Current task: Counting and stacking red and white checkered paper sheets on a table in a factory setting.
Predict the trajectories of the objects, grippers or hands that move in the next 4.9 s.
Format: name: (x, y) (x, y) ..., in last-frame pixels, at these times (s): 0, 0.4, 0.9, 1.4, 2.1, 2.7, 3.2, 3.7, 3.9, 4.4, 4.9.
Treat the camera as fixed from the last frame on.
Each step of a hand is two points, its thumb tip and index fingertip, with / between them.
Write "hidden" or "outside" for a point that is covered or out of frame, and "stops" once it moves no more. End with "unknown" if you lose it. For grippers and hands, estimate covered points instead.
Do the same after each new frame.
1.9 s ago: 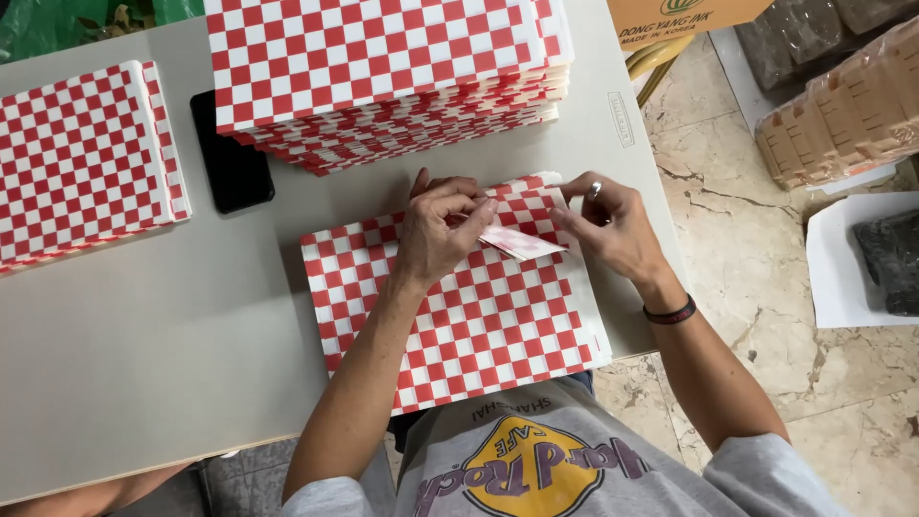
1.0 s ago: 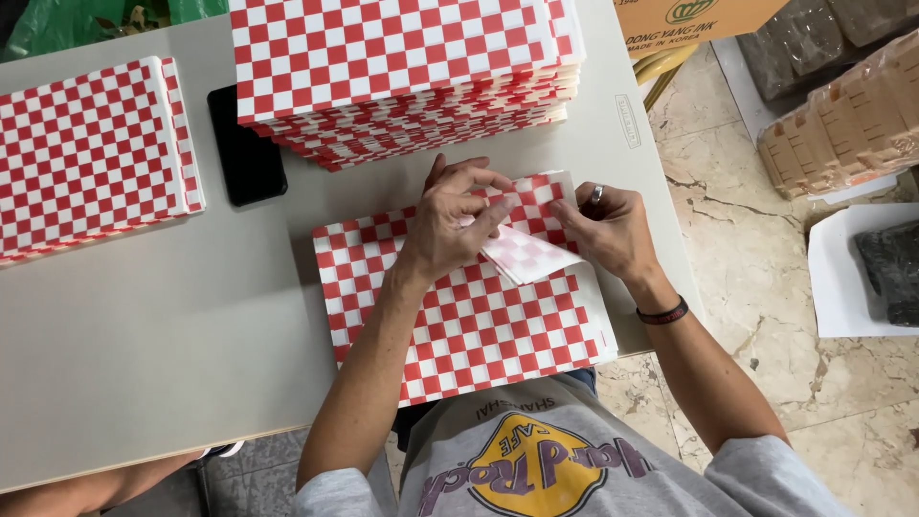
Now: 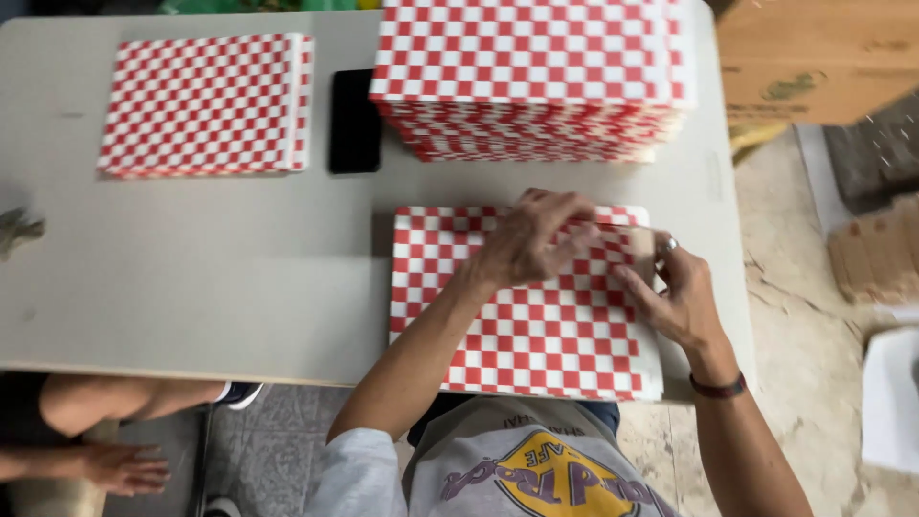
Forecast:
bundle of red and white checkered paper sheets: (523, 302) (521, 308) (532, 325) (550, 306) (538, 267) (525, 310) (521, 313) (523, 304) (520, 303) (528, 308) (533, 299)
left hand: (592, 239)/(597, 227) (417, 284)/(377, 252) (398, 294)/(406, 254) (414, 310)/(425, 287) (412, 290)/(412, 258) (425, 323)/(423, 292) (536, 283)/(541, 234) (560, 237)/(571, 226) (566, 234)/(580, 220) (574, 231)/(582, 216) (577, 230)/(591, 199)
right hand: (614, 271)/(632, 239) (623, 256)/(631, 246) (676, 281)/(668, 271) (703, 323)/(706, 293) (684, 287)/(679, 267) (621, 271)/(620, 283) (617, 281)/(619, 273) (620, 281)/(610, 273) (621, 284)/(610, 278) (616, 274)/(614, 275) (622, 271)/(615, 258)

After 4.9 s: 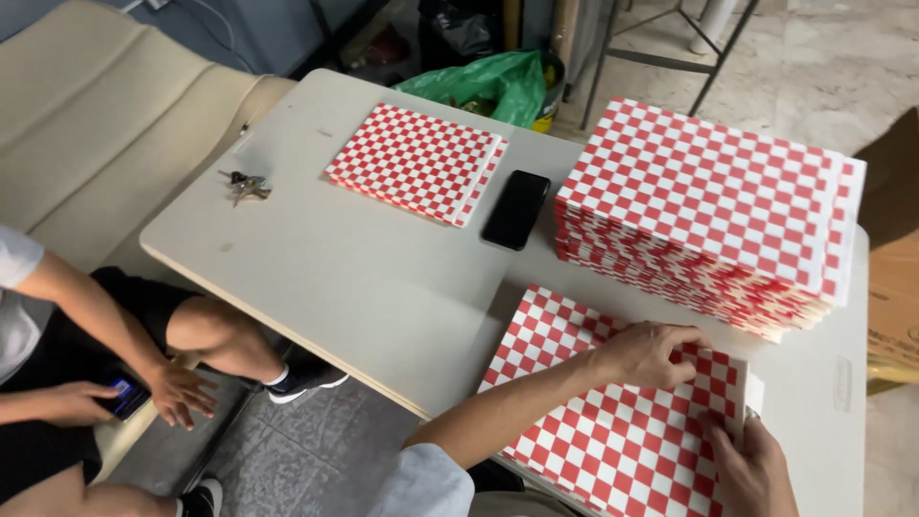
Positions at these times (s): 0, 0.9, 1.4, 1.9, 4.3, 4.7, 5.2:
bundle of red and white checkered paper sheets: (617, 416) (621, 413) (602, 413) (612, 409) (568, 379) (607, 412) (620, 402)
left hand: (689, 367)/(708, 347) (667, 371)/(688, 372) (665, 368)/(694, 364) (685, 371)/(701, 370) (682, 367)/(680, 374) (691, 351)/(655, 369) (699, 371)/(668, 379)
right hand: (717, 429)/(711, 414) (786, 424)/(743, 413) (737, 433)/(731, 411) (746, 430)/(735, 410) (681, 356)/(655, 335) (790, 405)/(764, 368) (802, 413)/(770, 373)

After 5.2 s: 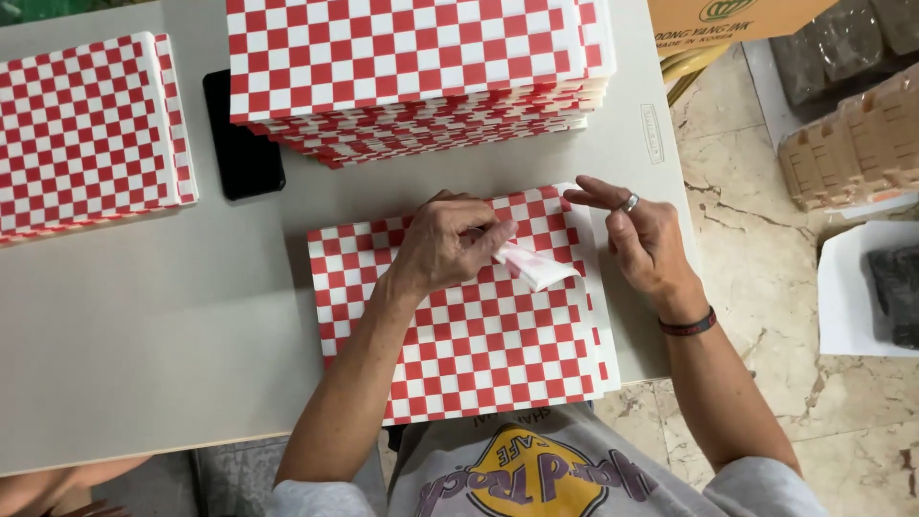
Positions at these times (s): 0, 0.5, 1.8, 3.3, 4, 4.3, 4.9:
bundle of red and white checkered paper sheets: (459, 307) (459, 313) (458, 316) (461, 318) (471, 318) (468, 325) (465, 323)
left hand: (515, 226)/(494, 248) (509, 207)/(496, 236) (511, 233)/(497, 238) (506, 234)/(530, 192) (342, 388)/(284, 342) (371, 394)/(305, 342) (481, 221)/(511, 208)
right hand: (618, 214)/(581, 178) (581, 243)/(557, 196) (561, 219)/(567, 233) (585, 211)/(562, 243) (553, 235)/(576, 202) (565, 233)/(565, 205) (546, 248)/(531, 233)

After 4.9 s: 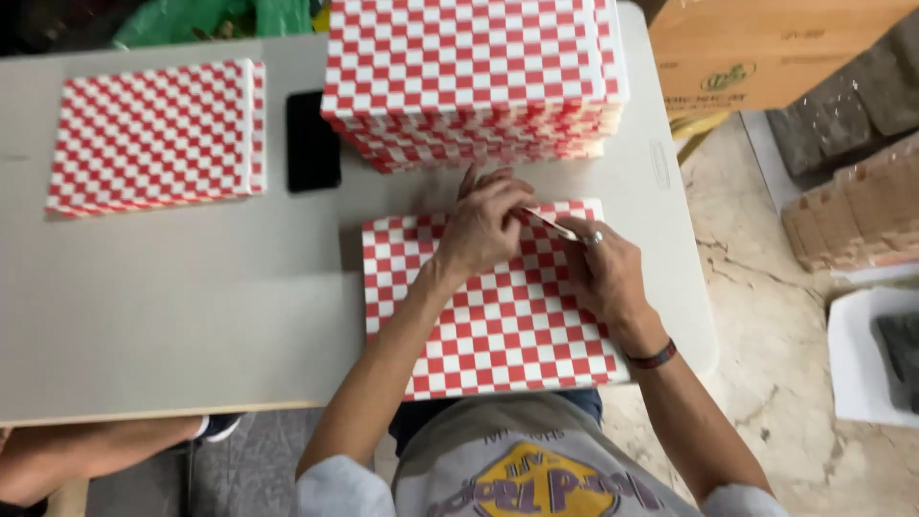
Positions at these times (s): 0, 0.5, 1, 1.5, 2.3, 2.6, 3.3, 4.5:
left hand: (511, 218)/(538, 208) (507, 196)/(507, 236) (529, 215)/(506, 230) (524, 213)/(510, 240) (527, 222)/(506, 240) (523, 205)/(515, 238) (532, 214)/(514, 233) (529, 209)/(519, 210)
right hand: (568, 238)/(556, 222) (620, 223)/(592, 197) (601, 236)/(571, 203) (623, 236)/(597, 198) (621, 245)/(592, 197) (630, 235)/(602, 197) (635, 242)/(601, 195) (637, 234)/(610, 192)

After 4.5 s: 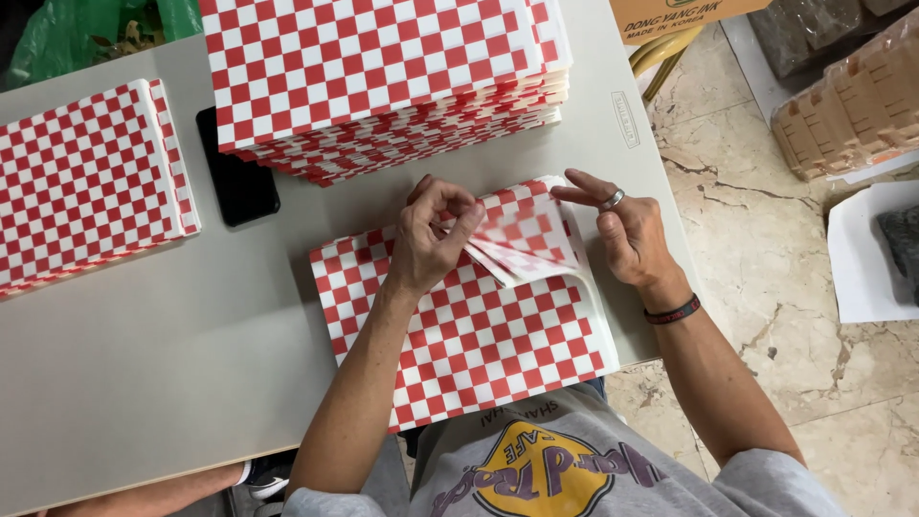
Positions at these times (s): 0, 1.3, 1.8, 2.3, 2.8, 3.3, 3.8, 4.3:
left hand: (481, 210)/(472, 211) (484, 213)/(467, 238) (484, 214)/(471, 238) (491, 210)/(477, 233) (490, 206)/(481, 228) (487, 206)/(480, 231) (477, 217)/(470, 248) (487, 216)/(471, 216)
right hand: (604, 219)/(570, 171) (608, 225)/(575, 170) (580, 224)/(549, 180) (577, 229)/(545, 209) (552, 232)/(556, 235) (564, 228)/(564, 210) (583, 212)/(561, 175) (595, 223)/(563, 174)

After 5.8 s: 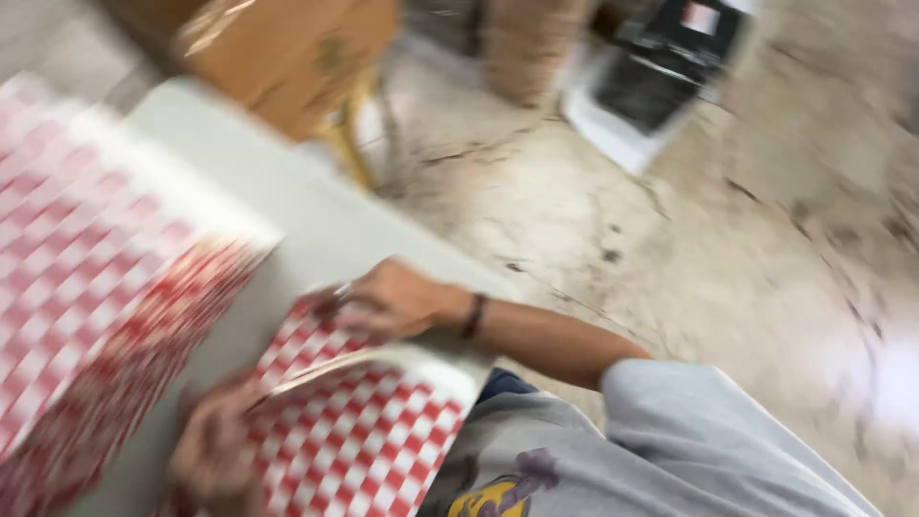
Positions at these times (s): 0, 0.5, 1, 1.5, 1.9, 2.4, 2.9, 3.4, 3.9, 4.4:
bundle of red and white checkered paper sheets: (345, 424) (385, 375) (331, 442) (327, 443) (324, 445) (325, 445) (311, 453) (308, 464) stops
right hand: (339, 325)/(303, 304) (336, 336)/(298, 305) (350, 325)/(303, 311) (331, 343)/(336, 338) (329, 326)/(329, 330) (334, 332)/(342, 331) (338, 390)/(315, 353) (339, 328)/(298, 313) (324, 333)/(313, 310) (319, 340)/(336, 338)

